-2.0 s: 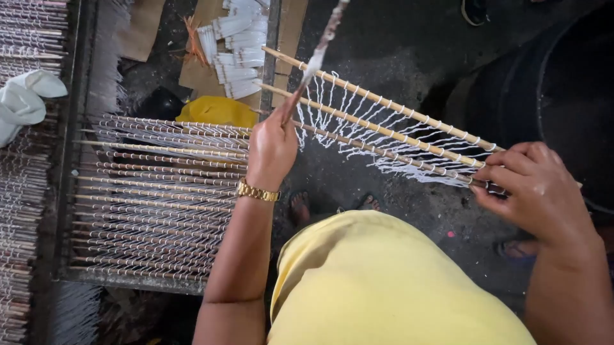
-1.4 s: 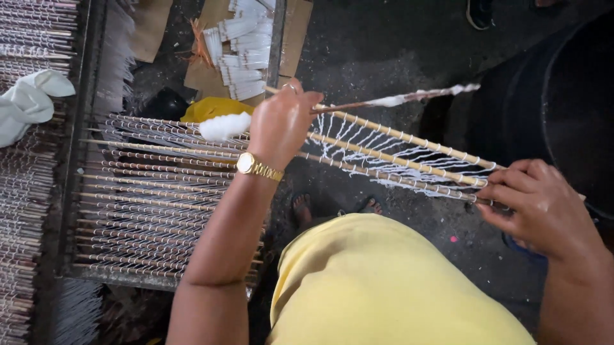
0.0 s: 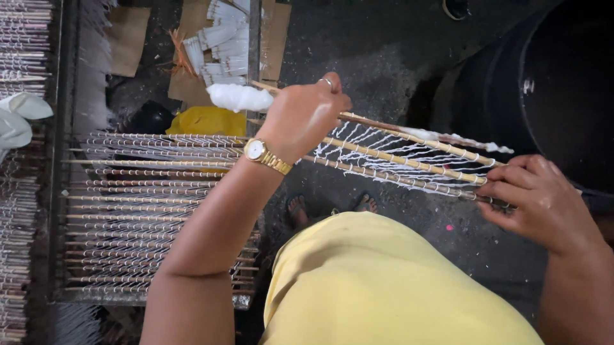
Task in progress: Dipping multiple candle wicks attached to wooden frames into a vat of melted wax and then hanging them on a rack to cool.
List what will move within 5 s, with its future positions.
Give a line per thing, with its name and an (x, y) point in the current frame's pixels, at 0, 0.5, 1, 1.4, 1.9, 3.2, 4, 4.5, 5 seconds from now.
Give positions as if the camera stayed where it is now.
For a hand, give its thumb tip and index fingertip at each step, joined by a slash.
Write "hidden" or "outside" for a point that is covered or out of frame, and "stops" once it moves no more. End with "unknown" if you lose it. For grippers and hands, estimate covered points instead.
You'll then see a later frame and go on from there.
three wooden rods with white wicks: (395, 160) (402, 155) (442, 140) (534, 136) outside (609, 99) (598, 97) outside outside
wax-coated wooden stick: (357, 119) (373, 79) (381, 116) (516, 158) (568, 126) (398, 180) (387, 170) (382, 185) (479, 117)
left hand: (327, 111)/(334, 114) (321, 84)/(337, 57) (357, 105)/(368, 88) (484, 138)/(513, 119) (559, 133)/(594, 97) (404, 189)/(401, 189) (393, 182)/(391, 185) (394, 195)/(384, 198) (476, 128)/(472, 125)
right hand: (481, 202)/(481, 192) (480, 209)/(484, 200) (517, 225)/(527, 222) (612, 232)/outside outside outside (608, 153)/(611, 154) outside outside

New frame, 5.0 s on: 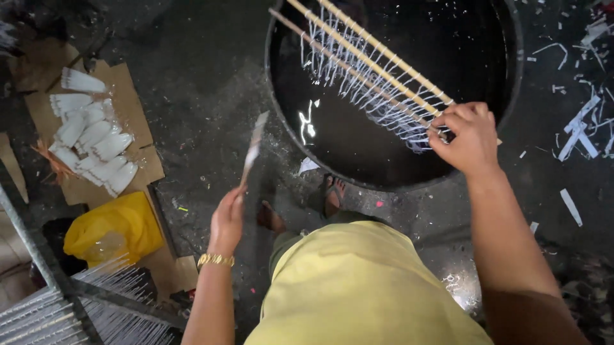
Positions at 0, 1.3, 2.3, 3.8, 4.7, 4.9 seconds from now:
three wooden rods with white wicks: (379, 71) (372, 76) (380, 75) (460, 18) outside (481, 6)
wax-coated wooden stick: (244, 180) (302, 122) (251, 167) (363, 173) (370, 176) (412, 162)
left hand: (239, 199)/(245, 188) (295, 135)/(296, 121) (247, 184)/(249, 170) (348, 186)/(357, 168) (356, 191)/(360, 183) (396, 182)/(401, 158)
right hand: (434, 130)/(435, 126) (423, 134)/(430, 130) (421, 134)/(426, 127) (545, 82)/(553, 71) (579, 54)/(591, 41) (574, 60)/(586, 49)

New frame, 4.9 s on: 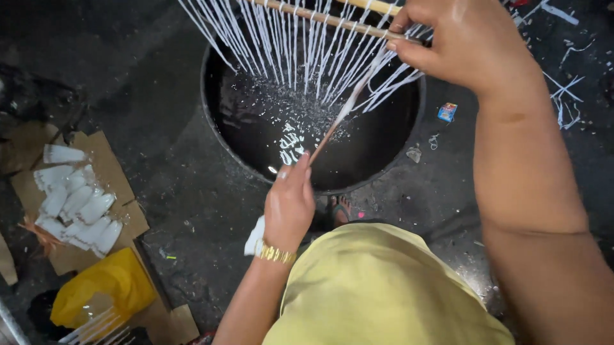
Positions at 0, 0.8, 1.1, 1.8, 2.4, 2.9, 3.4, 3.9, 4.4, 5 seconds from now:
three wooden rods with white wicks: (317, 19) (331, 24) (332, 21) (334, 19) (337, 14) (326, 9) (296, 20) (316, 9) (329, 14) (334, 14)
wax-coated wooden stick: (316, 153) (329, 178) (334, 166) (339, 171) (332, 166) (327, 140) (440, 93) (348, 165) (347, 162) (317, 193)
left hand: (306, 174)/(306, 152) (317, 196)/(318, 177) (323, 180)/(325, 164) (328, 190)/(329, 168) (324, 177)/(326, 175) (333, 166)/(343, 149) (404, 113)/(419, 104) (330, 190)/(334, 175) (339, 179)/(339, 161) (309, 209)/(314, 206)
right hand: (399, 45)/(405, 35) (411, 46)/(411, 30) (411, 44)/(416, 30) (414, 42)/(417, 27) (418, 36)/(422, 21) (408, 57)/(412, 46) (414, 83)/(402, 74) (404, 70)/(406, 58) (409, 61)/(410, 47) (417, 45)/(419, 35)

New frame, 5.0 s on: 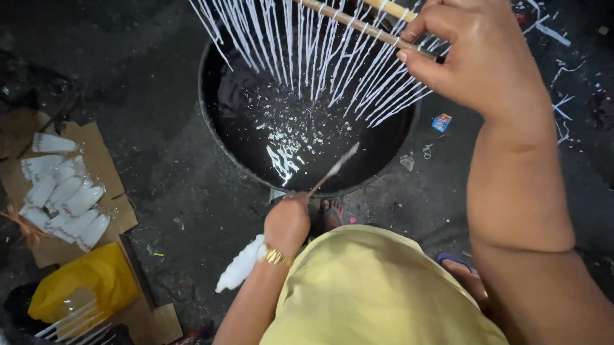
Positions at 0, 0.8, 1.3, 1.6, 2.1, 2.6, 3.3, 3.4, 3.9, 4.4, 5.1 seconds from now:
three wooden rods with white wicks: (331, 17) (327, 23) (331, 21) (331, 21) (329, 22) (334, 20) (331, 25) (334, 24) (338, 23) (336, 27) (344, 27)
wax-coated wooden stick: (309, 195) (318, 173) (318, 165) (310, 177) (344, 172) (328, 181) (309, 154) (306, 164) (295, 188) (310, 158) (313, 164)
left hand: (300, 210)/(305, 207) (313, 180)/(315, 181) (312, 175)/(313, 163) (303, 185)/(305, 188) (330, 189)/(336, 170) (323, 189)/(323, 190) (302, 172)/(301, 155) (300, 177)/(299, 164) (283, 209)/(284, 191) (300, 181)/(297, 157) (298, 187)/(299, 164)
right hand: (410, 52)/(412, 42) (409, 52)/(413, 43) (419, 50)/(420, 39) (417, 51)/(420, 37) (410, 51)/(415, 39) (422, 49)/(427, 31) (415, 58)/(418, 45) (419, 53)/(419, 44) (419, 58)/(420, 50) (408, 72)/(412, 64) (414, 73)/(418, 64)

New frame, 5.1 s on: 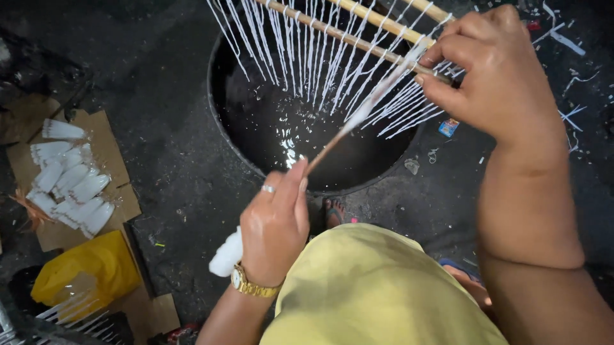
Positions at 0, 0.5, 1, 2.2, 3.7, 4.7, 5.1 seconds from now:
three wooden rods with white wicks: (355, 24) (357, 18) (356, 17) (368, 17) (357, 21) (363, 27) (369, 20)
wax-coated wooden stick: (317, 161) (318, 162) (322, 192) (330, 193) (317, 154) (325, 157) (303, 202)
left hand: (301, 182)/(303, 160) (314, 172)/(314, 164) (310, 207)/(315, 191) (317, 207)/(323, 194) (312, 165)/(313, 156) (320, 169)/(318, 156) (302, 208)/(302, 211)
right hand: (423, 74)/(428, 65) (436, 59)/(443, 53) (437, 55)/(442, 43) (446, 43)/(455, 31) (449, 87)/(453, 80) (445, 79)/(452, 64) (445, 61)/(456, 45)

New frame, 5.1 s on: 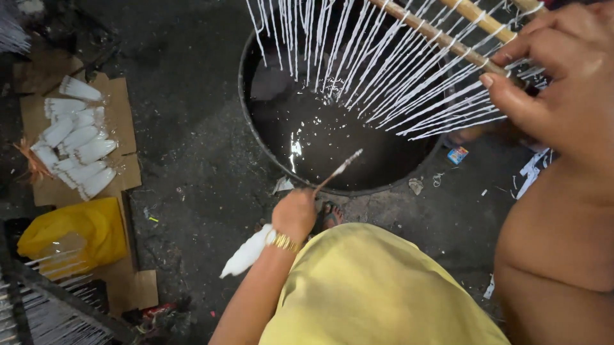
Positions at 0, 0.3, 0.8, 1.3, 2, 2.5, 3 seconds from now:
three wooden rods with white wicks: (422, 21) (421, 21) (426, 38) (423, 40) (415, 30) (421, 31) (423, 22)
wax-coated wooden stick: (312, 195) (329, 178) (301, 182) (319, 154) (277, 151) (290, 141) (268, 187)
left hand: (310, 200)/(310, 203) (319, 192)/(321, 173) (292, 202)/(293, 184) (315, 163)/(314, 151) (268, 175)/(267, 155) (287, 150)/(286, 140) (259, 200)/(265, 194)
right hand: (488, 71)/(502, 58) (495, 73)/(509, 56) (500, 95)/(512, 76) (500, 104)/(509, 87) (506, 106)/(515, 85) (514, 114)/(523, 91) (524, 104)/(530, 81)

